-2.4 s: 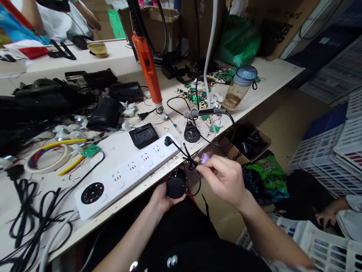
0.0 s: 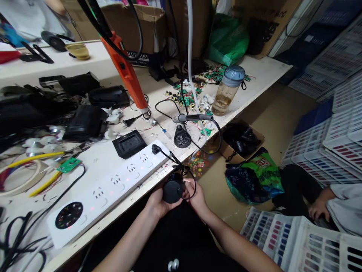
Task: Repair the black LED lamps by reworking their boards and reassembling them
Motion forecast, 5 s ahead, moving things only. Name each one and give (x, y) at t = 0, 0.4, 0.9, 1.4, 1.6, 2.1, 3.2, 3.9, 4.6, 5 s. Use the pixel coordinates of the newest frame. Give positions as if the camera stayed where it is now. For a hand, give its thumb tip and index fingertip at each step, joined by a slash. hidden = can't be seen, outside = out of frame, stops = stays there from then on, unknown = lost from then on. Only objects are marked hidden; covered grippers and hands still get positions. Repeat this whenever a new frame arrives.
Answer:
black LED lamp with cord: (173, 189) (172, 188) (166, 202) (164, 213) (159, 224) (97, 259) (79, 169) (78, 169) (73, 168) (71, 167)
orange electric screwdriver: (128, 73) (128, 73) (128, 73) (128, 73) (128, 73) (128, 73) (128, 73) (92, 66) outside outside
left hand: (168, 182)/(175, 181) (167, 183)/(175, 181) (162, 189)/(168, 193) (160, 196)/(167, 206) (155, 205)/(161, 214) (87, 231)/(110, 195) (61, 168)/(80, 157) (62, 167)/(77, 151) (79, 174)/(82, 153) (77, 175)/(80, 153)
right hand: (187, 180)/(184, 181) (235, 172)/(233, 169) (212, 170)/(204, 165) (213, 170)/(205, 166) (216, 168)/(209, 164) (145, 191)/(128, 190) (105, 144)/(100, 152) (59, 75)/(86, 52) outside outside

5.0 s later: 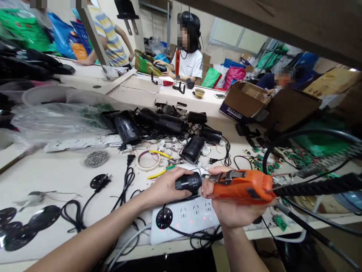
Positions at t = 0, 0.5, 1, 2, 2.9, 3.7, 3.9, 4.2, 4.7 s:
black LED lamp with cord: (188, 183) (187, 183) (188, 183) (178, 182) (179, 183) (177, 182) (176, 182) (185, 186) (187, 162)
orange electric screwdriver: (240, 187) (224, 188) (229, 157) (203, 163) (188, 152) (203, 188) (202, 190) (240, 168) (247, 144)
left hand: (190, 193)/(195, 175) (190, 192)/(195, 175) (187, 192)/(193, 175) (188, 191)/(183, 176) (189, 189)/(185, 173) (180, 186)/(180, 181) (180, 188)/(180, 184) (188, 190)/(184, 177) (181, 161)/(181, 164)
right hand: (278, 194)/(213, 174) (251, 194)/(197, 181) (266, 164)/(208, 150) (239, 163)/(182, 156) (215, 149)/(173, 153) (225, 188)/(178, 189) (225, 194)/(176, 193) (274, 171)/(208, 161) unknown

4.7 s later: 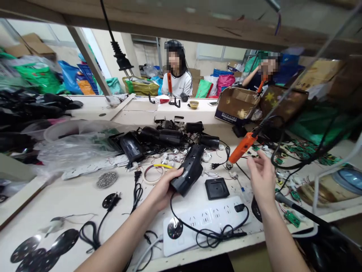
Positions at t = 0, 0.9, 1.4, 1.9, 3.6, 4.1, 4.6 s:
black LED lamp with cord: (188, 170) (203, 203) (216, 225) (226, 233) hidden hidden hidden
left hand: (183, 169)/(184, 173) (200, 196)/(201, 191) (211, 213)/(212, 210) (222, 223)/(223, 214) unknown

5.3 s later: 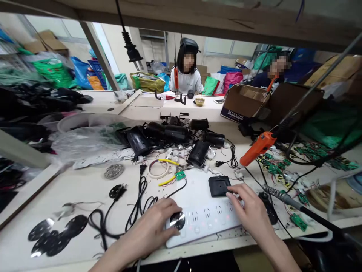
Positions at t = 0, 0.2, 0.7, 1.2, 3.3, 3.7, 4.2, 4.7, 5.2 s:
orange electric screwdriver: (257, 149) (257, 149) (257, 149) (257, 149) hidden (239, 163) (248, 182) (234, 184) (257, 164)
black LED lamp with cord: (198, 153) (198, 153) (199, 151) (193, 176) (196, 184) (200, 184) stops
left hand: (175, 230)/(183, 214) (174, 232)/(183, 214) (172, 198)/(173, 191) (198, 160)/(196, 156) (199, 198)/(198, 175) (205, 195)/(202, 173) (204, 196)/(203, 176) (204, 195)/(201, 176) (205, 193)/(202, 177)
right hand: (230, 193)/(227, 191) (211, 169)/(213, 157) (197, 160)/(203, 138) (197, 189)/(197, 153) unknown

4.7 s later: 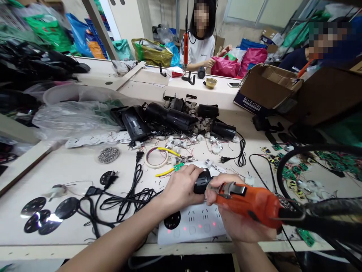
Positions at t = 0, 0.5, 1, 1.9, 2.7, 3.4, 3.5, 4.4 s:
orange electric screwdriver: (248, 202) (294, 188) (221, 155) (203, 156) (209, 163) (210, 191) (220, 185) (278, 151)
black LED lamp with cord: (200, 182) (202, 181) (199, 181) (188, 189) (188, 191) (182, 189) (181, 190) (192, 180)
left hand: (204, 195)/(203, 173) (205, 193)/(203, 174) (207, 194)/(198, 173) (183, 203)/(182, 175) (185, 202)/(185, 178) (186, 203)/(183, 182) (187, 203)/(184, 182) (183, 196)/(181, 172)
right hand: (271, 224)/(215, 187) (345, 220)/(248, 165) (247, 155)/(213, 151) (228, 152)/(184, 151) (238, 163)/(188, 163) (234, 196)/(191, 186) unknown

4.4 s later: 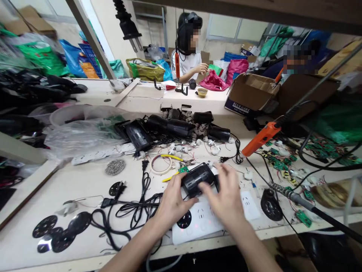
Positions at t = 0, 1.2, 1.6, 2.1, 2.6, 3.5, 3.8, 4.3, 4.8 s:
left hand: (191, 197)/(186, 175) (187, 195)/(184, 169) (187, 196)/(185, 170) (186, 195)/(185, 171) (187, 196)/(186, 173) (195, 191)/(186, 169) (196, 191)/(187, 167) stops
right hand: (209, 179)/(221, 162) (187, 184)/(201, 165) (187, 185)/(201, 165) (189, 186)/(201, 165) (215, 160)/(224, 148) (216, 176)/(211, 178) (209, 181)/(203, 178) stops

